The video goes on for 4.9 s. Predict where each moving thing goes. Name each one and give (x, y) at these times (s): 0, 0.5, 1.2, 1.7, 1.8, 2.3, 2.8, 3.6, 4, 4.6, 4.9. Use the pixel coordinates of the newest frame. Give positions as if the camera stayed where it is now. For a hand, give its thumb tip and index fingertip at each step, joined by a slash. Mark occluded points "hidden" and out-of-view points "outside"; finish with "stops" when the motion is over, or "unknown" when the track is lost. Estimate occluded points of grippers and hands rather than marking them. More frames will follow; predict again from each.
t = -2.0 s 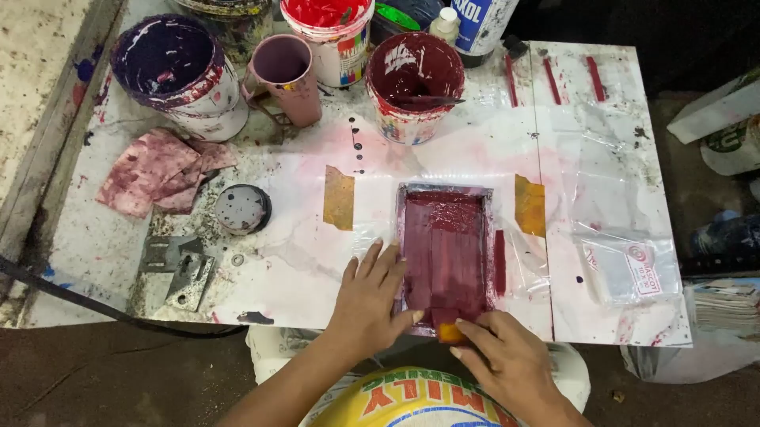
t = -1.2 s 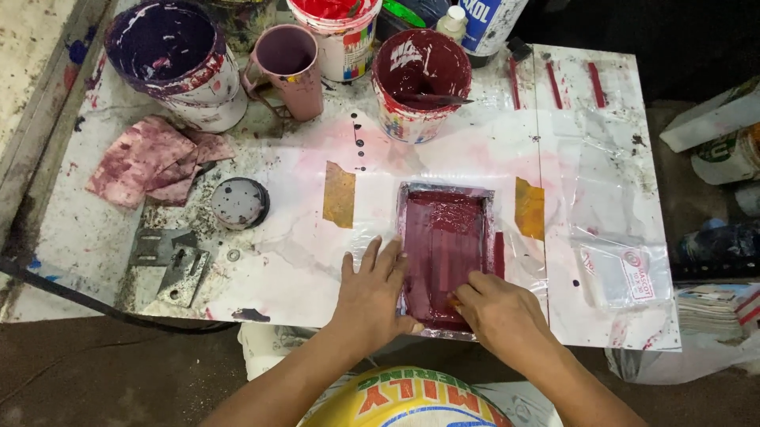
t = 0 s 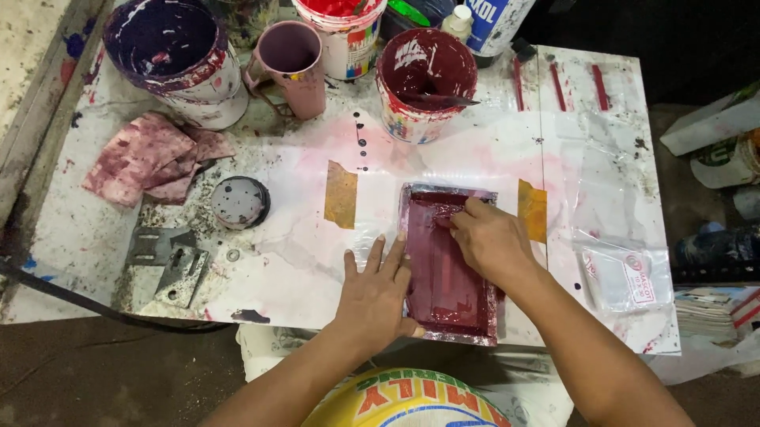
small orange ink-covered squeegee: (449, 222) (457, 324) (447, 217) (458, 318) (457, 323) (467, 244) (462, 201) (463, 205) (461, 227) (449, 328) (466, 246)
right hand: (458, 224)/(467, 236) (456, 325)/(465, 330) (456, 220)/(457, 224) (459, 321)/(474, 334) (460, 325)/(469, 333) (470, 247)/(472, 250) (469, 200)/(460, 198) (468, 203)/(463, 203) (467, 232)/(463, 220) (456, 328)/(455, 333) (474, 251)/(469, 246)

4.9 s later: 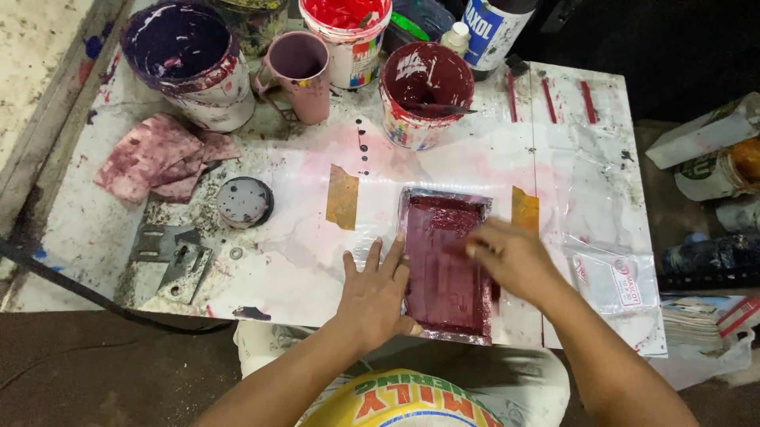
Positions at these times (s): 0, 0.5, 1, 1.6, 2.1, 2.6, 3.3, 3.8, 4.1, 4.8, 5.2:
small orange ink-covered squeegee: (463, 247) (464, 206) (463, 209) (440, 226) (449, 325) (467, 209) (470, 211) (453, 257) (452, 317) (444, 222) (437, 224)
right hand: (471, 251)/(466, 247) (471, 208)/(469, 199) (470, 213)/(466, 208) (444, 232)/(446, 232) (454, 326)/(461, 334) (471, 215)/(474, 211) (477, 214)/(478, 213) (461, 263)/(460, 263) (455, 318)/(464, 327) (449, 226)/(449, 222) (442, 225)/(446, 227)

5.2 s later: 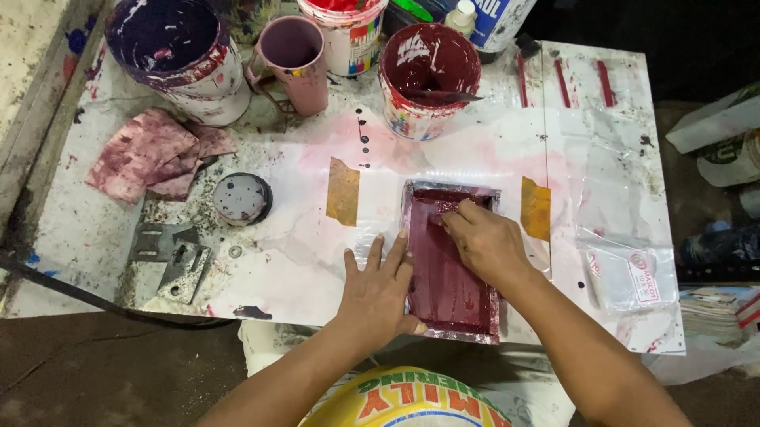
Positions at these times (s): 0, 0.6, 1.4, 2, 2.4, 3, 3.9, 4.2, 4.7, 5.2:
small orange ink-covered squeegee: (442, 219) (456, 320) (480, 208) (480, 218) (479, 215) (468, 233) (471, 214) (466, 213) (470, 218) (454, 228)
right hand: (448, 221)/(451, 223) (461, 322)/(459, 318) (488, 214)/(485, 205) (488, 223)/(484, 215) (486, 219)/(484, 213) (477, 235)/(473, 230) (480, 218)/(478, 210) (473, 217)/(468, 208) (477, 222)/(476, 216) (462, 232)/(455, 223)

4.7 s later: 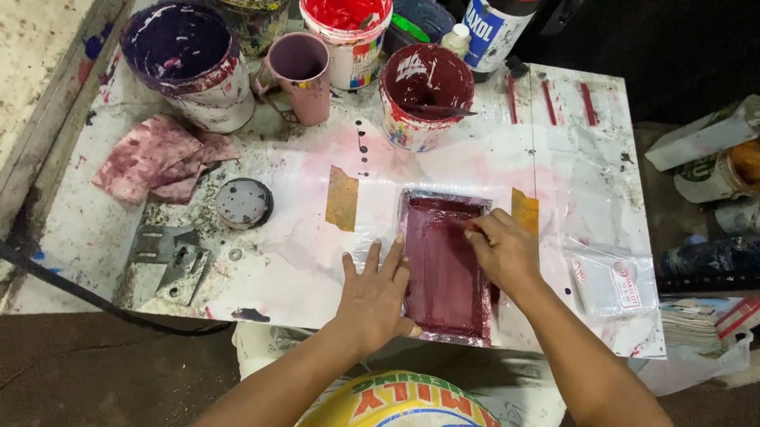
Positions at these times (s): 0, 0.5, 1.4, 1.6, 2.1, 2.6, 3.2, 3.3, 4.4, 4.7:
small orange ink-covered squeegee: (463, 225) (447, 234) (465, 266) (468, 220) (461, 226) (451, 232) (445, 327) (445, 327) (448, 327) (461, 300)
right hand: (469, 229)/(469, 223) (456, 238)/(449, 230) (469, 269)/(466, 264) (478, 225)/(473, 220) (466, 231)/(460, 225) (458, 231)/(455, 233) (450, 330)/(456, 336) (451, 330)/(458, 338) (455, 328)/(448, 321) (464, 306)/(462, 300)

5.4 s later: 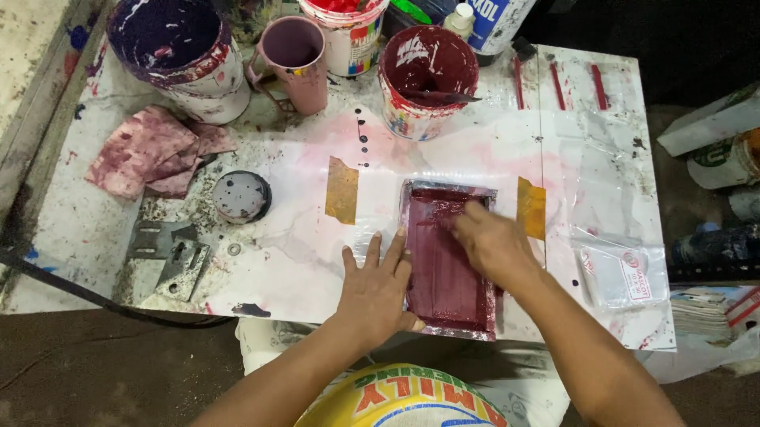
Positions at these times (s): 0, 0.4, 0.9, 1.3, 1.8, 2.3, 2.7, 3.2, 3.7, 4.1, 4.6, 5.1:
small orange ink-covered squeegee: (451, 223) (452, 323) (462, 305) (436, 210) (460, 311) (457, 244) (440, 282) (468, 295) (449, 211) (446, 224) (458, 321) (467, 294)
right hand: (454, 226)/(460, 233) (460, 330)/(452, 324) (465, 300)/(458, 296) (440, 211)/(437, 210) (464, 312)/(471, 316) (459, 248)/(461, 240) (438, 287)/(442, 289) (470, 295)/(466, 289) (454, 212)/(453, 211) (452, 232)/(456, 235) (461, 323)/(458, 320) (472, 299)/(467, 287)

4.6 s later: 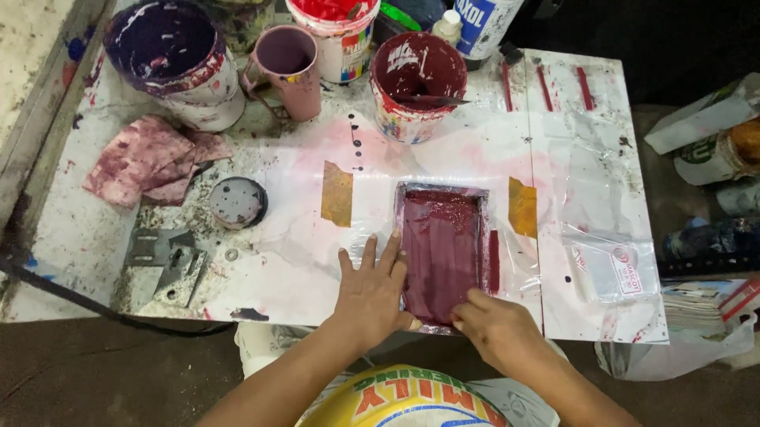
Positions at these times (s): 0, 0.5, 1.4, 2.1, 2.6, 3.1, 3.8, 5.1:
small orange ink-covered squeegee: (455, 318) (462, 291) (458, 242) (453, 315) (444, 244) (426, 221) (462, 296) (459, 312)
right hand: (457, 320)/(455, 317) (467, 295)/(463, 284) (465, 245)/(466, 244) (455, 316)/(450, 310) (451, 245)/(448, 239) (436, 223)/(435, 224) (466, 299)/(462, 291) (461, 314)/(458, 311)

